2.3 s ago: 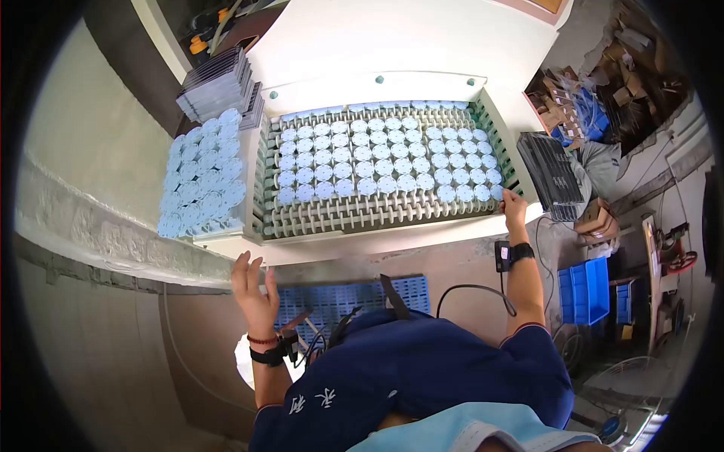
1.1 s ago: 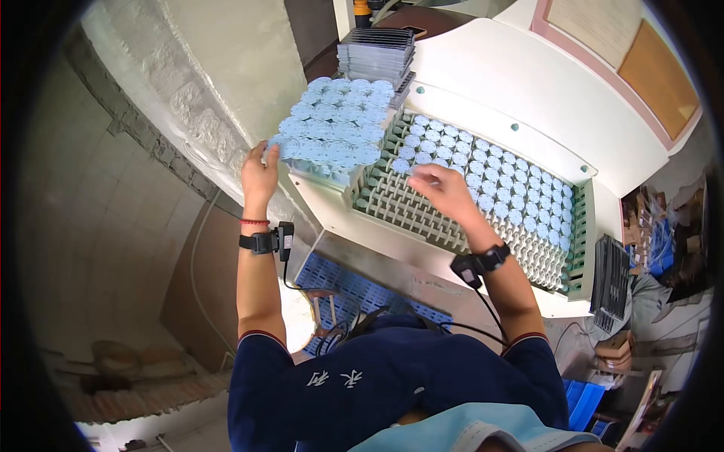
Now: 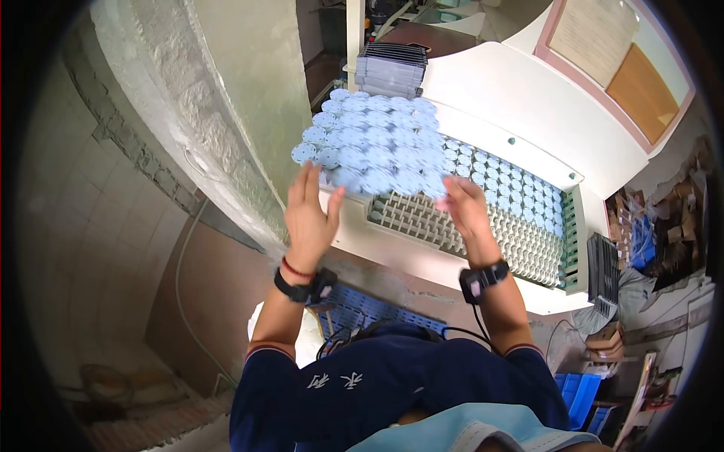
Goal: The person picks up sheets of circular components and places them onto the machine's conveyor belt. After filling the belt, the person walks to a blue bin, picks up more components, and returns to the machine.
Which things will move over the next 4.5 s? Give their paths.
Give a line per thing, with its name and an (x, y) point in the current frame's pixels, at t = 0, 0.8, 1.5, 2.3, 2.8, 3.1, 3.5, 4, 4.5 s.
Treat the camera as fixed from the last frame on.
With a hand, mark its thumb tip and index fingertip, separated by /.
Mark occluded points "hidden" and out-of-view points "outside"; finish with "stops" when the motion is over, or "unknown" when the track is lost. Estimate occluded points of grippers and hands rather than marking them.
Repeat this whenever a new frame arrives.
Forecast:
light blue sheet of discs: (360, 147) (433, 238) (426, 217) (450, 160) stops
light blue sheet of discs: (379, 142) (438, 237) (490, 243) (506, 210) stops
light blue sheet of discs: hidden (354, 136) (354, 136) (354, 136) (358, 136) (375, 140) (509, 200) (547, 235) (549, 206)
left hand: (342, 189)/(318, 169) (388, 255)/(397, 256) (381, 234)/(375, 232) (427, 246)/(430, 221) (317, 158)/(293, 151) (340, 178)/(314, 159) (349, 182)/(335, 156) (365, 173)/(351, 153) (328, 188)/(310, 171)
right hand: (447, 180)/(440, 180) (473, 276)/(467, 279) (522, 284)/(519, 286) (483, 255)/(492, 241) (389, 175)/(399, 182) (430, 165)/(424, 172) (543, 244)/(534, 244) (553, 270)/(560, 268) (539, 251)/(552, 240)

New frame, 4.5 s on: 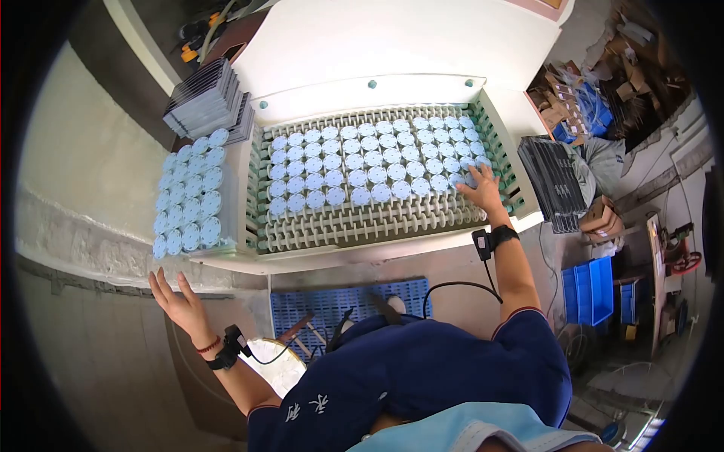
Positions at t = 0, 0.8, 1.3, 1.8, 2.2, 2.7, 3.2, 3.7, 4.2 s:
light blue sheet of discs: hidden hidden (191, 205) (324, 220) (329, 236) (316, 228) (308, 221) (308, 204) (308, 148)
light blue sheet of discs: (190, 194) (185, 204) (186, 206) (322, 219) (329, 236) (405, 222) (390, 206) (388, 196) (384, 137)
left hand: (178, 275)/(160, 269) (157, 259)/(151, 257) (171, 268)/(156, 266) (266, 297)/(283, 287) (294, 283)/(305, 282) (279, 274)/(285, 272) (307, 271)/(290, 252) (325, 244)/(315, 221) (305, 260)/(291, 233)
right hand: (459, 188)/(472, 167) (218, 230)/(237, 228) (232, 208)/(236, 214) (383, 255)/(379, 262) (379, 263)/(374, 265) (455, 249)/(449, 252) (422, 244)/(433, 224) (384, 244)/(389, 212) (363, 235)/(367, 211)

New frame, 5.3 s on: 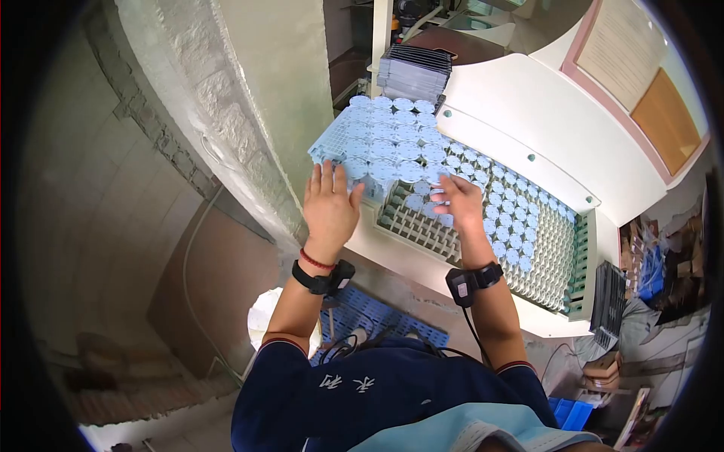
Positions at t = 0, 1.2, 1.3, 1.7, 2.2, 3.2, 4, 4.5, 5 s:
light blue sheet of discs: (394, 140) (523, 244) (545, 240) (556, 235) (558, 225) (558, 225) (558, 225) hidden hidden
light blue sheet of discs: (385, 144) (486, 227) (484, 229) (468, 235) (443, 239) (425, 228) (448, 223) stops
left hand: (359, 185)/(338, 167) (463, 252)/(467, 250) (450, 252)/(453, 249) (427, 260)/(429, 259) (403, 256)/(405, 256) (387, 241)/(389, 243) (410, 296)/(409, 298) (460, 333)/(455, 335) (455, 374)/(451, 375)
right hand: (442, 176)/(437, 181) (557, 281)/(550, 280) (569, 281)/(563, 279) (565, 268)/(577, 264) (542, 252)/(552, 244) (400, 164)/(404, 174) (507, 345)/(503, 344) (480, 395)/(477, 392) outside

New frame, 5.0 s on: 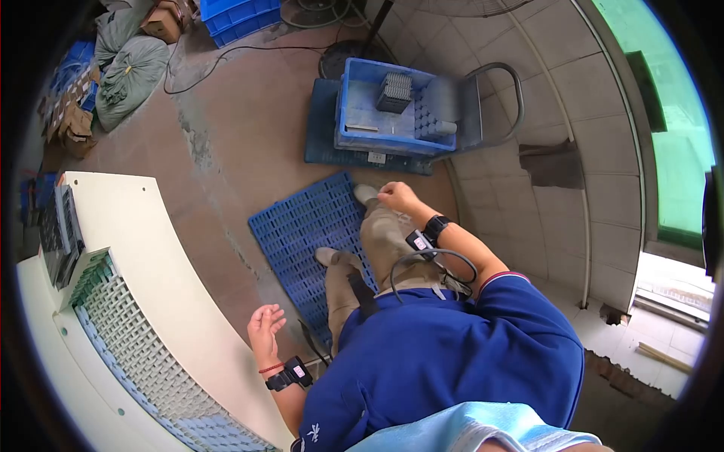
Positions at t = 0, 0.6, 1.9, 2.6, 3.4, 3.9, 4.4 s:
stack of light blue disc sheets: (434, 116) (434, 116) (434, 112) (437, 117) (440, 89) (371, 134) (347, 169)
stack of light blue disc sheets: hidden hidden hidden hidden hidden (427, 75) (426, 102)
left hand: (266, 310)/(272, 307) (351, 213)/(354, 212) (406, 151)/(407, 154) (397, 156)/(400, 158) (412, 144)/(407, 146) (387, 149)/(368, 141) (366, 181)/(341, 180)
right hand: (380, 196)/(382, 194) (440, 103)/(454, 100) (434, 81)/(437, 79) (426, 102)/(428, 99) (457, 76)/(456, 74) (399, 107)/(393, 108) (429, 113)/(444, 110)

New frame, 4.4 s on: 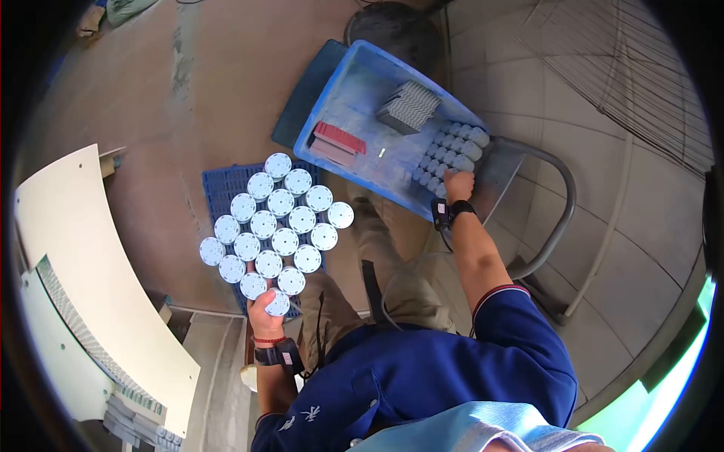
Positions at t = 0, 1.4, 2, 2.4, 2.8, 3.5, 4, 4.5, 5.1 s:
stack of light blue disc sheets: (275, 233) (265, 269) (299, 272) (300, 298) (302, 328) (266, 272) stops
stack of light blue disc sheets: (451, 156) (349, 105) (344, 41) (334, 162) (302, 285) (269, 291) stops
left hand: (271, 295)/(253, 260) (318, 322)/(284, 309) (359, 302)/(326, 308) (349, 327)/(315, 321) (321, 346)/(314, 310) (346, 361)/(334, 317) (504, 215)/(502, 205) (531, 154)/(530, 150) (504, 273)/(500, 271)
right hand: (446, 171)/(466, 177) (380, 105)/(365, 104) (391, 22)/(347, 22) (370, 53)/(309, 88) (305, 233)/(273, 252) (231, 233)/(242, 118) (370, 55)/(371, 52) (446, 145)/(438, 139) (492, 251)/(489, 247)

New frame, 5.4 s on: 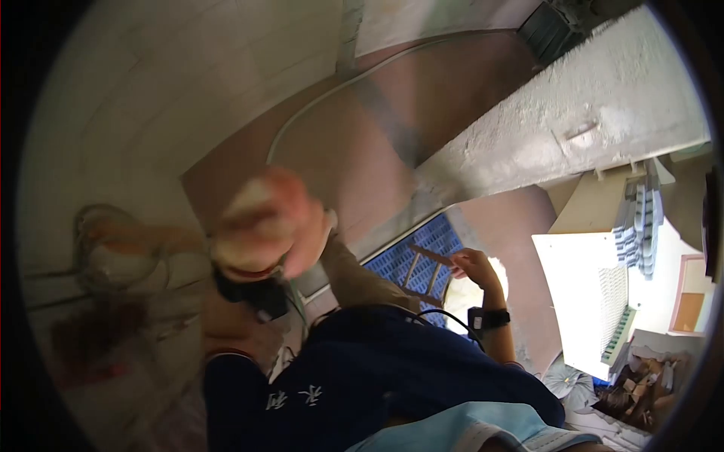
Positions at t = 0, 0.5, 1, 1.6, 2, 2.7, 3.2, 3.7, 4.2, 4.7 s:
right hand: (455, 256)/(452, 260) (422, 94)/(422, 102) (448, 42)/(446, 49) (500, 42)/(498, 47) (518, 51)/(518, 54) (548, 67)/(546, 68) (553, 63)/(551, 64) (545, 62)/(543, 62) (538, 65)/(536, 65) (533, 63)/(531, 62)

